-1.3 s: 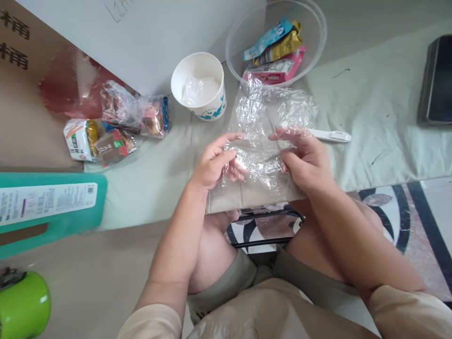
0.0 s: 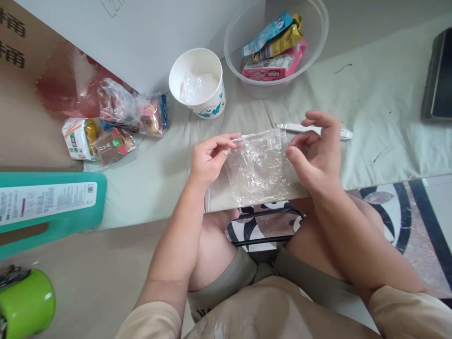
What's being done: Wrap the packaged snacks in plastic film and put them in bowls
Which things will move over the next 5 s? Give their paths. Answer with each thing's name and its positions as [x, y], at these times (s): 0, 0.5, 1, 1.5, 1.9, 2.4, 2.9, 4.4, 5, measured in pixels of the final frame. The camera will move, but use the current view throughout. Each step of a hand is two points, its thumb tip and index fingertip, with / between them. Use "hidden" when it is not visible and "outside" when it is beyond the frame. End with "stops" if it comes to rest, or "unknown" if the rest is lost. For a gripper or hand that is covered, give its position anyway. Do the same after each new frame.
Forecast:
clear plastic film sheet: [257, 168] [257, 166] [256, 163] [257, 164] [259, 151] [259, 141] [257, 165] [260, 164] [259, 160]
left hand: [233, 145]/[233, 148] [240, 155]/[233, 135] [229, 141]/[228, 138] [224, 147]/[232, 142] [220, 138]/[238, 131] [246, 153]/[245, 148] [228, 149]/[226, 153] [258, 167]/[261, 148] [261, 164]/[258, 152]
right hand: [282, 149]/[298, 115] [278, 154]/[286, 130] [288, 150]/[292, 129] [279, 167]/[278, 116] [272, 150]/[285, 121] [266, 152]/[278, 154] [284, 145]/[282, 148] [260, 175]/[252, 173] [264, 157]/[272, 154]

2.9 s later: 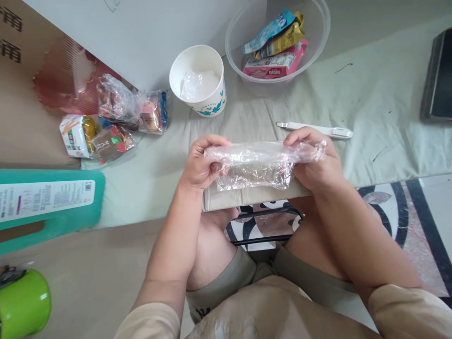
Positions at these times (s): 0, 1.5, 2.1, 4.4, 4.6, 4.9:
clear plastic film wrapping: [119, 100] [119, 100] [119, 100] [87, 96] [150, 115] [261, 147]
brown and red snack packet: [115, 98] [115, 98] [115, 98] [82, 100] [146, 118] [259, 149]
left hand: [229, 146]/[227, 151] [259, 165]/[262, 147] [261, 162]/[259, 151] [128, 118]/[62, 80] unknown
right hand: [285, 143]/[283, 147] [261, 172]/[252, 171] [265, 156]/[273, 153] [269, 155]/[273, 159] [268, 155]/[272, 159] [277, 162]/[284, 138]

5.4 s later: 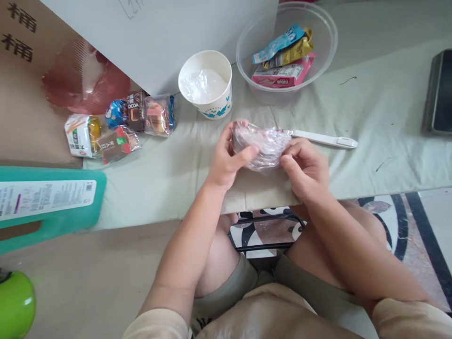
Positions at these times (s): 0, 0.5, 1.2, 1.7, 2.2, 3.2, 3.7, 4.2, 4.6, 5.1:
clear plastic film wrapping: [261, 147] [234, 129] [260, 130] [255, 127] [252, 135] [260, 153] [270, 144] [265, 146] [273, 171] [265, 180]
brown and red snack packet: [260, 147] [240, 126] [257, 127] [251, 121] [252, 134] [275, 155] [268, 143] [270, 143] [274, 172] [270, 180]
white utility knife: [320, 138] [313, 137] [291, 146] [272, 154] [297, 136] [327, 128] stops
left hand: [257, 149]/[247, 126] [227, 127]/[219, 112] [263, 151]/[239, 111] [249, 138]/[228, 115] [245, 137]/[225, 136] [225, 137]/[218, 144] [199, 139]/[199, 126] [227, 160]/[224, 164] [233, 190]/[224, 201] [234, 195]/[221, 206]
right hand: [281, 154]/[287, 165] [306, 142]/[307, 133] [288, 145]/[281, 156] [270, 160]/[271, 173] [302, 140]/[292, 137] [299, 155]/[294, 159] [355, 134]/[339, 123] [317, 146]/[312, 151] [323, 186]/[322, 195] [303, 177]/[296, 185]

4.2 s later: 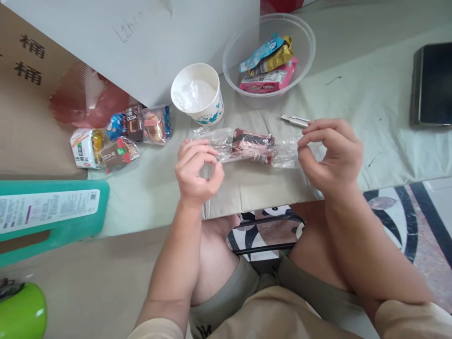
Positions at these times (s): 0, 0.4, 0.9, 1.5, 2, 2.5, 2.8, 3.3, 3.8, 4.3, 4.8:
clear plastic film wrapping: [251, 149] [259, 170] [256, 179] [247, 166] [236, 172] [239, 171] [248, 170] [251, 168] [252, 168] [247, 168] [238, 170]
brown and red snack packet: [253, 146] [256, 174] [258, 181] [252, 183] [252, 183] [248, 181] [251, 189] [297, 37] [261, 73] stops
left hand: [219, 164]/[216, 168] [226, 193]/[217, 203] [229, 197]/[217, 208] [196, 154]/[200, 159] [178, 148]/[179, 142] [198, 188]/[218, 163] [230, 156]/[243, 147] [237, 155]/[244, 153] [238, 155]/[245, 155] [231, 154]/[238, 157] [179, 153]/[156, 140]
right hand: [303, 146]/[298, 151] [311, 185]/[310, 193] [294, 176]/[289, 184] [291, 165]/[292, 137] [265, 186]/[261, 163] [249, 195]/[241, 161] [250, 195]/[245, 180] [282, 80]/[293, 26] [274, 73]/[263, 64] [294, 117]/[289, 106] [282, 149]/[281, 126]

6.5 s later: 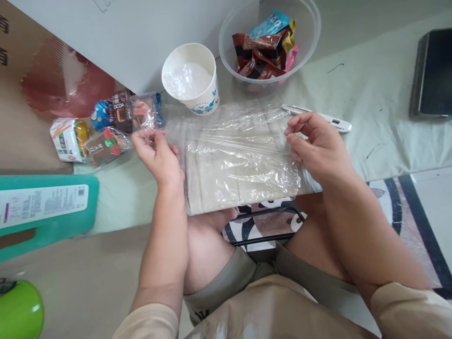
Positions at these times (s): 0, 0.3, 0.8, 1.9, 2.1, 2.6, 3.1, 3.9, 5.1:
clear plastic film wrapping: [237, 156] [236, 157] [239, 154] [245, 154] [244, 153] [247, 147] [234, 153] [234, 144] [236, 156]
right hand: [283, 138]/[284, 128] [279, 150]/[281, 133] [288, 130]/[297, 126] [303, 134]/[318, 121] [307, 127]/[326, 119] [328, 119]/[336, 113] [277, 162]/[280, 160] [293, 144]/[293, 145] [290, 146]/[288, 149]

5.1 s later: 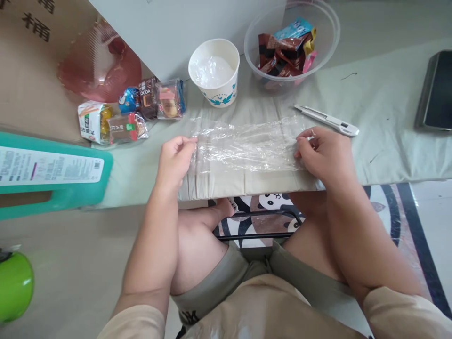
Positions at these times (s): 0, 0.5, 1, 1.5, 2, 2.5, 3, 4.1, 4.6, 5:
clear plastic film wrapping: [246, 146] [243, 140] [245, 141] [248, 142] [246, 149] [244, 147] [256, 163] [250, 169] [251, 145] [247, 142]
left hand: [195, 142]/[190, 151] [185, 147]/[185, 149] [189, 145]/[188, 148] [191, 146]/[180, 146] [211, 153]/[217, 144] [196, 145]/[182, 129] [220, 194]/[214, 192] [218, 176]/[216, 172] [209, 140]/[210, 133] unknown
right hand: [298, 142]/[296, 145] [294, 144]/[296, 137] [304, 145]/[309, 142] [308, 138]/[315, 121] [281, 157]/[263, 148] [284, 158]/[267, 141] [271, 154]/[272, 146] [279, 164]/[268, 142] [291, 154]/[279, 138] [292, 153]/[279, 137]

